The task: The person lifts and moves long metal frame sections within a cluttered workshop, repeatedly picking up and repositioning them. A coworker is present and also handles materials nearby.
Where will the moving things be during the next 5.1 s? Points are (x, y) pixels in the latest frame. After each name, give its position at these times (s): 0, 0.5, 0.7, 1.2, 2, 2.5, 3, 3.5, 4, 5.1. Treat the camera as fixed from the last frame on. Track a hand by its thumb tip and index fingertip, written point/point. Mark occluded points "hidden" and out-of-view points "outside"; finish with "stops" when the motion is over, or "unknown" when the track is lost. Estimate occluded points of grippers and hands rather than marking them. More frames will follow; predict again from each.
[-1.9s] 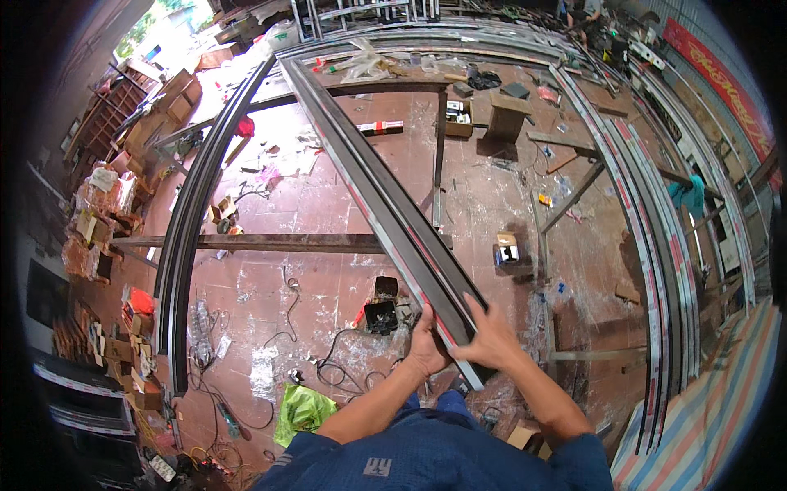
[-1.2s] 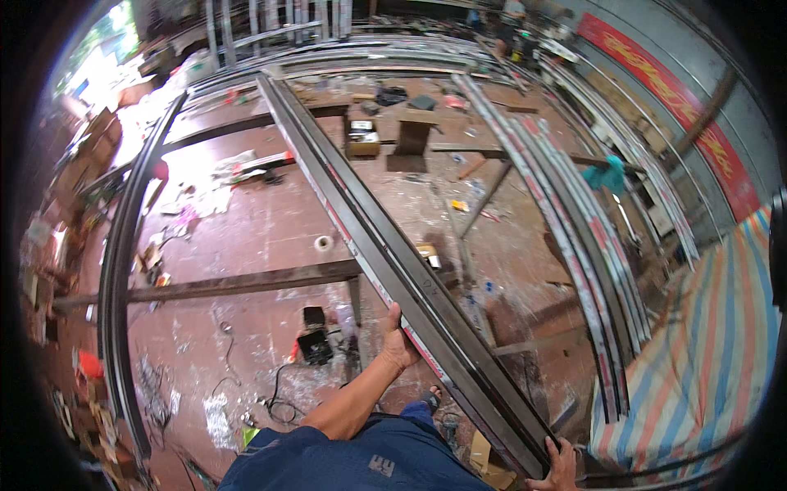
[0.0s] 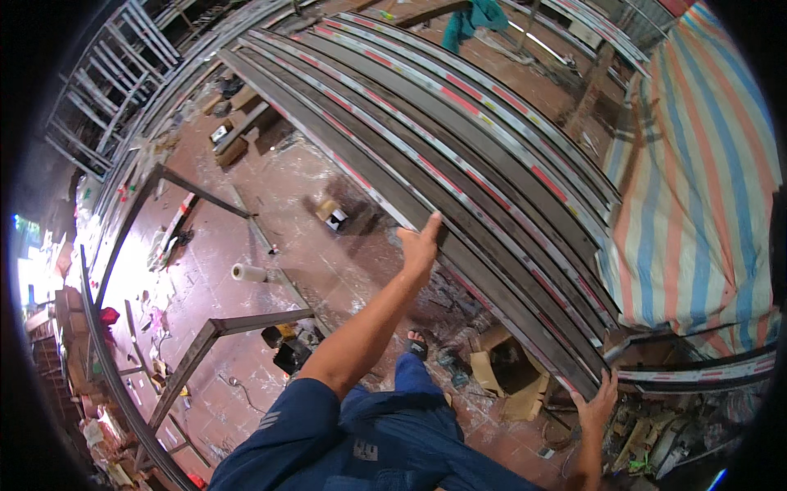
grey metal profile with red-white tape: (408, 206) (414, 196) (404, 172) (404, 172) hidden hidden hidden hidden hidden hidden
grey metal profile with red-white tape: (424, 194) (429, 184) (417, 157) (417, 157) hidden hidden hidden hidden hidden hidden
dark metal profile marked D3: (144, 429) (144, 429) (144, 429) (144, 429) (144, 429) (144, 429) (135, 417) (129, 407) (128, 407) (137, 409)
long dark metal profile: (108, 368) (108, 368) (108, 368) (108, 368) (155, 431) (147, 412) (142, 399) (133, 396) (135, 395) (141, 398)
left hand: (436, 215)/(416, 223) (434, 212)/(418, 214) (383, 319)/(375, 304) (275, 479)/(281, 478) outside outside (205, 490)/outside outside (200, 490)/outside (209, 490)/outside
right hand: (571, 393)/(606, 371) (578, 370)/(612, 349) (553, 361)/(576, 349) (281, 360)/(284, 354) (154, 410)/(155, 404) (140, 410)/(144, 401) (145, 412)/(150, 410) stops

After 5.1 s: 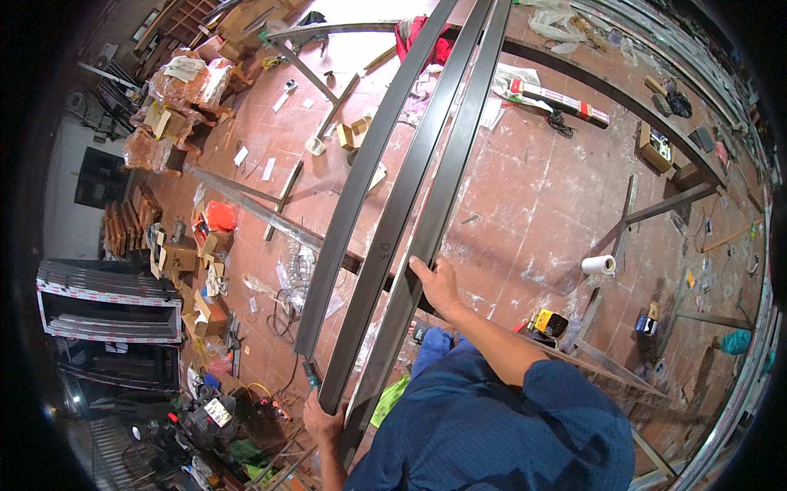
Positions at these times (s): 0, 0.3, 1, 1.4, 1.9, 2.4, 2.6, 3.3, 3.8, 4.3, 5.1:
dark metal profile marked D3: (393, 223) (389, 228) (390, 228) (382, 219) (374, 207) (375, 196) (375, 194) (382, 223) (386, 252) (446, 285) (528, 288)
long dark metal profile: (432, 228) (429, 231) (430, 231) (423, 227) (416, 220) (419, 207) (427, 207) (431, 239) stops
left hand: (344, 405)/(314, 388) (344, 404)/(316, 389) (343, 404)/(316, 390) (331, 400)/(306, 385) (321, 394)/(298, 382) (320, 395)/(295, 383) (322, 397)/(291, 383) (324, 432)/(299, 420) (354, 448)/(329, 439) (382, 473)/(353, 460) (414, 471)/(388, 457)
right hand: (413, 259)/(417, 260) (413, 258)/(417, 259) (412, 259)/(416, 258) (404, 265)/(410, 256) (397, 270)/(405, 253) (395, 269)/(405, 247) (404, 261)/(414, 237) (375, 253)/(382, 235) (384, 321)/(376, 282) (419, 411)/(412, 375) (470, 399)/(495, 371)

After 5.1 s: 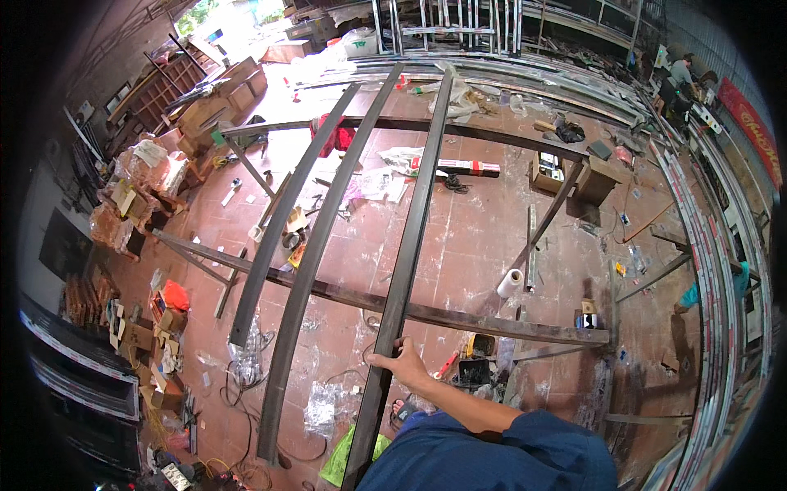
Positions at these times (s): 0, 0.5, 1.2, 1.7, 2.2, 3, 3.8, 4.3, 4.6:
dark metal profile marked D3: (405, 270) (417, 299) (532, 339) (614, 335) (654, 337) (704, 390) (695, 376) (696, 361) (696, 359)
left hand: (343, 456)/(314, 438) (363, 465)/(334, 447) (396, 479)/(372, 460) outside/(482, 490) (642, 461)/(627, 431) (660, 442)/(651, 422) (689, 369)/(683, 367) (691, 372)/(682, 375) (692, 375)/(683, 380)
right hand: (370, 357)/(395, 343) (394, 370)/(399, 359) (487, 388)/(484, 386) (602, 346)/(595, 346) (665, 286)/(657, 290) (685, 469)/(690, 458) (666, 486)/(676, 483) (685, 443)/(690, 441) (691, 425)/(695, 424)

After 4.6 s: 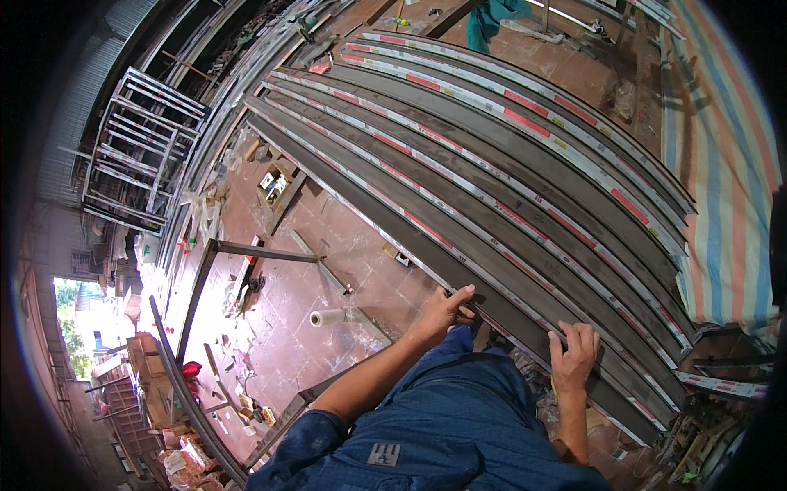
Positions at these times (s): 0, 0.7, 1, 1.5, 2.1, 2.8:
grey metal profile with red-white tape: (467, 245) (461, 241) (460, 235) (440, 231) (413, 307) (446, 294)
dark metal profile marked D3: (445, 269) (445, 265) (444, 256) (391, 230) stops
left hand: (469, 285)/(471, 294) (473, 286)/(473, 292) (478, 276)/(477, 283) (422, 230)/(459, 238) (342, 257)/(361, 249) (366, 233)/(392, 227)
right hand: (553, 337)/(564, 326) (563, 330)/(573, 325) (576, 333)/(593, 336) (599, 392)/(618, 406) (549, 417)/(567, 420) (564, 405)/(581, 410)

